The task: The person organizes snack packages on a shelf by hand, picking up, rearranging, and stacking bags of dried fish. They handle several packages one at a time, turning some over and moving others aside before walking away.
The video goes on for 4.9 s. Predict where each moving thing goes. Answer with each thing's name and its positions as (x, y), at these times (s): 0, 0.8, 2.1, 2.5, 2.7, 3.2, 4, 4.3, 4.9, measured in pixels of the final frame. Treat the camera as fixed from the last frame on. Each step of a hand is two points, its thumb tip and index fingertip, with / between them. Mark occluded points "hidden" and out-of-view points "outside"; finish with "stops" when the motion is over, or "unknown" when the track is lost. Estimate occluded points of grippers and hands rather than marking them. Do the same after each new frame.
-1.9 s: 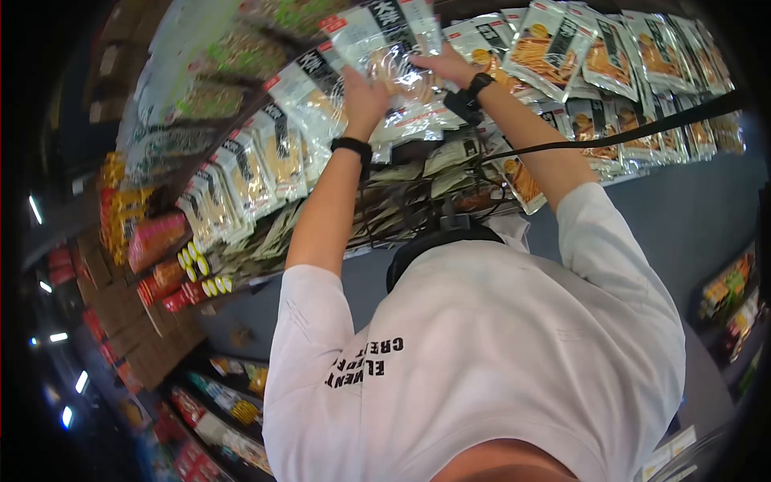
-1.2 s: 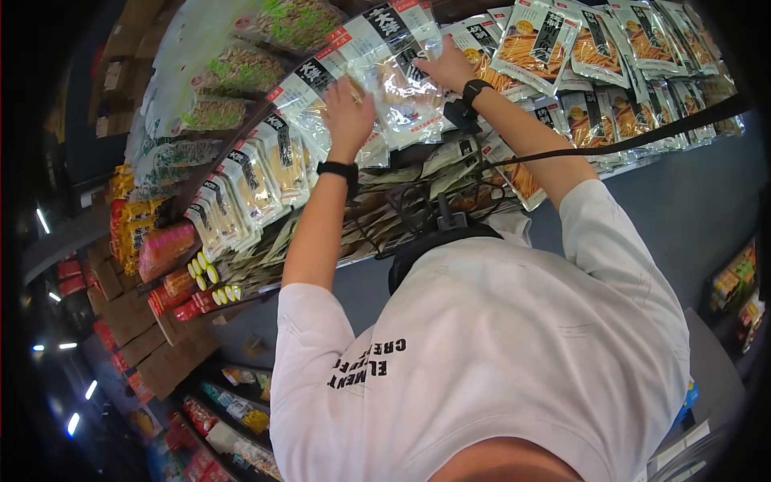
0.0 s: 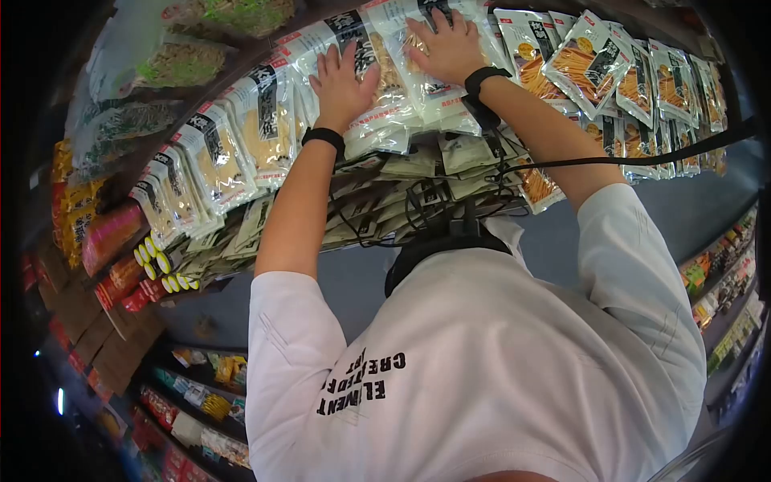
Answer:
left hand: (377, 70)/(353, 45) (364, 132)/(334, 102) (287, 296)/(287, 276) (267, 326)/(274, 309) (254, 336)/(262, 321) (250, 344)/(256, 332) (215, 268)/(217, 255) (221, 238)/(227, 233) (214, 244)/(218, 236)
right hand: (412, 49)/(413, 19) (426, 53)/(437, 13) (648, 291)/(645, 270) (569, 291)/(556, 272) (492, 298)/(468, 270) (290, 278)/(291, 247) (277, 155)/(281, 152) (287, 143)/(291, 143) (278, 160)/(285, 131)

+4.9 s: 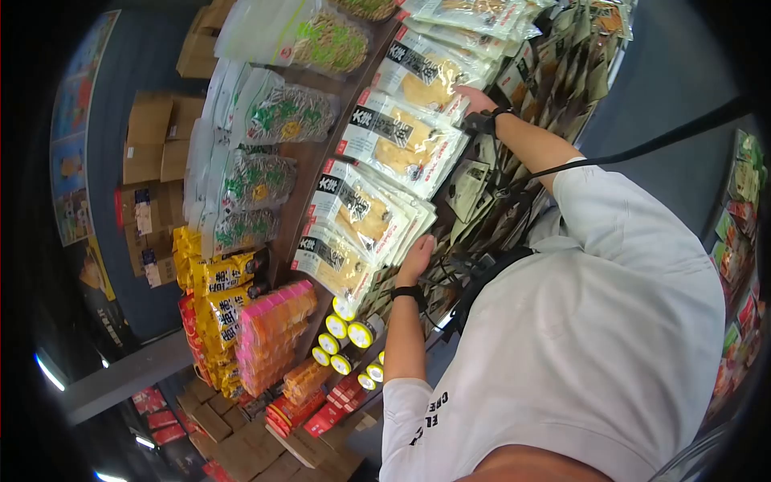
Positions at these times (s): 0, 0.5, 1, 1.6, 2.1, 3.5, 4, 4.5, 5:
white bag of pale fish fillets: (428, 76) (418, 73) (415, 67) (420, 76) (392, 68) (379, 161) (379, 155) (378, 155) (351, 195)
left hand: (432, 238)/(431, 237) (430, 235)/(422, 232) (418, 238)/(410, 232) (392, 279)/(394, 274) (384, 280)/(384, 272) (375, 175)/(373, 171) (376, 170)/(362, 174) (371, 174)/(363, 178) (352, 214)/(348, 204)
right hand: (458, 113)/(448, 85) (442, 75)/(447, 80) (449, 68)/(437, 73) (438, 58)/(442, 62) (430, 61)/(433, 58) (425, 161)/(425, 162) (429, 149)/(435, 157) (400, 139)/(409, 115) (378, 171)/(376, 156)

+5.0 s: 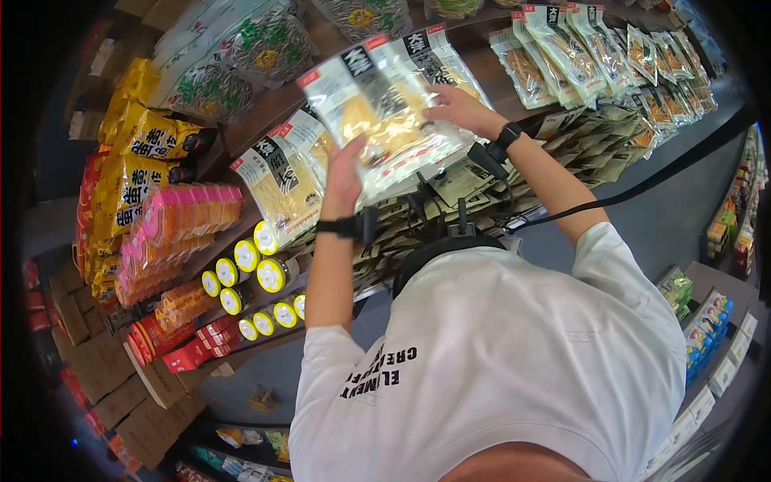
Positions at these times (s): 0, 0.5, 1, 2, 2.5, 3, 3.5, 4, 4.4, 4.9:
white bag of pale fish fillets: (376, 118) (340, 144) (349, 134) stops
left hand: (363, 138)/(360, 126) (328, 163)/(320, 158) (336, 144)/(315, 135) (318, 152)/(304, 144) (402, 212)/(396, 215) (400, 203)/(397, 200) (395, 192)/(393, 195) (401, 212)/(394, 217) (363, 255)/(356, 244) (359, 343)/(353, 329)
right hand: (428, 114)/(426, 100) (470, 93)/(478, 85) (443, 93)/(446, 74) (488, 79)/(492, 83) (465, 151)/(458, 158) (465, 142)/(458, 145) (456, 132)/(450, 132) (493, 139)/(481, 143) (548, 141)/(528, 141) (565, 157)/(552, 155)

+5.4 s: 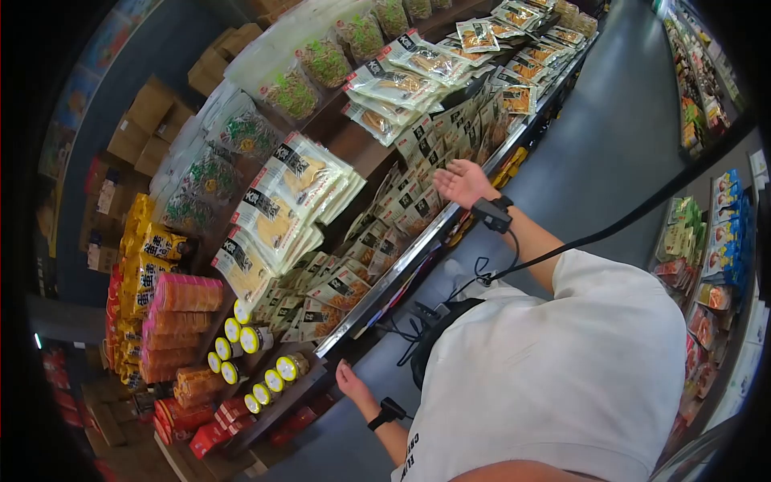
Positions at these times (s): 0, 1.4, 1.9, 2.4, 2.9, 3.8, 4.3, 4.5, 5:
white dried fish bag with black label: (393, 84) (393, 84) (393, 85) (337, 120) (355, 133) (355, 134) (356, 126) stops
left hand: (342, 367)/(343, 361) (385, 88)/(384, 96) (392, 89)/(393, 91) (330, 131)/(332, 132) (350, 144)/(351, 144) (378, 139)/(358, 136) (399, 81)/(395, 86) (413, 65)/(407, 71) (421, 68)/(424, 71)
right hand: (453, 162)/(444, 166) (596, 103)/(589, 105) (585, 93)/(577, 97) (538, 72)/(532, 76) (538, 81)/(534, 87) (536, 90)/(533, 97) (487, 59)/(483, 63) (460, 50)/(461, 50) (451, 55)/(447, 54)

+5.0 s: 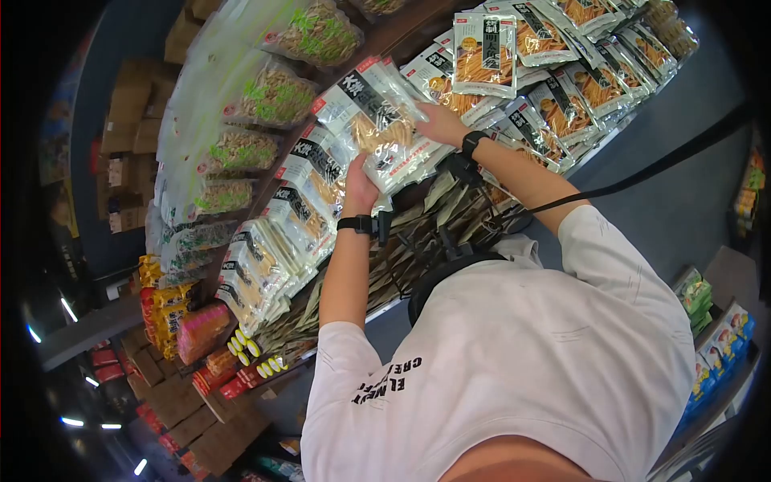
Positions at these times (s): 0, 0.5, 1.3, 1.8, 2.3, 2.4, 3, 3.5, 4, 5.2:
white dried fish bag with black label: (376, 127) (335, 170) (291, 233) (289, 232) (279, 238) (279, 238) (279, 238) hidden hidden hidden
white dried fish bag with black label: hidden (396, 111) (396, 111) (392, 114) (393, 112) (391, 113) (306, 184) (302, 219) (295, 222) (292, 216)
white dried fish bags with black labels: hidden hidden hidden hidden hidden hidden (347, 174) (356, 162) (378, 142) (371, 154)
left hand: (365, 150)/(374, 146) (327, 199)/(338, 191) (286, 255)/(291, 251) (316, 242)/(297, 229) (321, 226)/(308, 211) (317, 227)/(305, 213) (297, 221)/(304, 210) (288, 244)/(287, 238) (314, 236)/(296, 224) (317, 234)/(298, 219)
right hand: (415, 126)/(415, 109) (399, 157)/(392, 132) (409, 151)/(397, 137) (401, 154)/(391, 142) (402, 153)/(394, 141) (399, 153)/(394, 142) (329, 219)/(313, 213) (383, 169)/(376, 139) (435, 161)/(417, 144) (341, 229)/(343, 224)

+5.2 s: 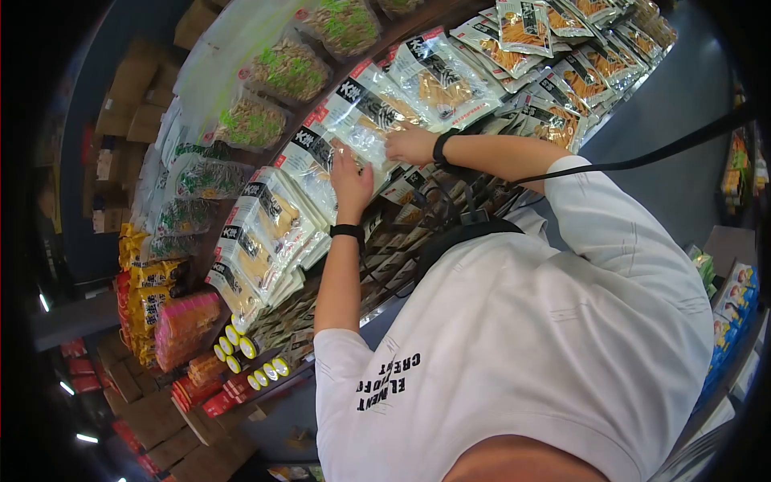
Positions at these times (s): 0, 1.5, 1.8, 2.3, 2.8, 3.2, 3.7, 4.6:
white dried fish bag with black label: (371, 120) (375, 105) (375, 105) (375, 105) (373, 108) (370, 107) (372, 108) (392, 98)
white dried fish bags with black labels: (440, 80) (439, 69) (439, 71) (446, 63) (451, 66) (451, 66) (454, 67) (456, 70)
left hand: (367, 165)/(346, 146) (417, 151)/(401, 112) (414, 151)/(399, 110) (403, 139)/(397, 109) (399, 135)/(392, 109) (389, 131)/(381, 107) (395, 129)/(386, 106) (434, 144)/(428, 105)
right hand: (396, 160)/(396, 157) (478, 72)/(482, 78) (482, 82)/(481, 90) (468, 60)/(455, 66) (442, 121)/(441, 138) (414, 110)/(416, 110) (495, 31)/(480, 31) (495, 90)/(498, 77)

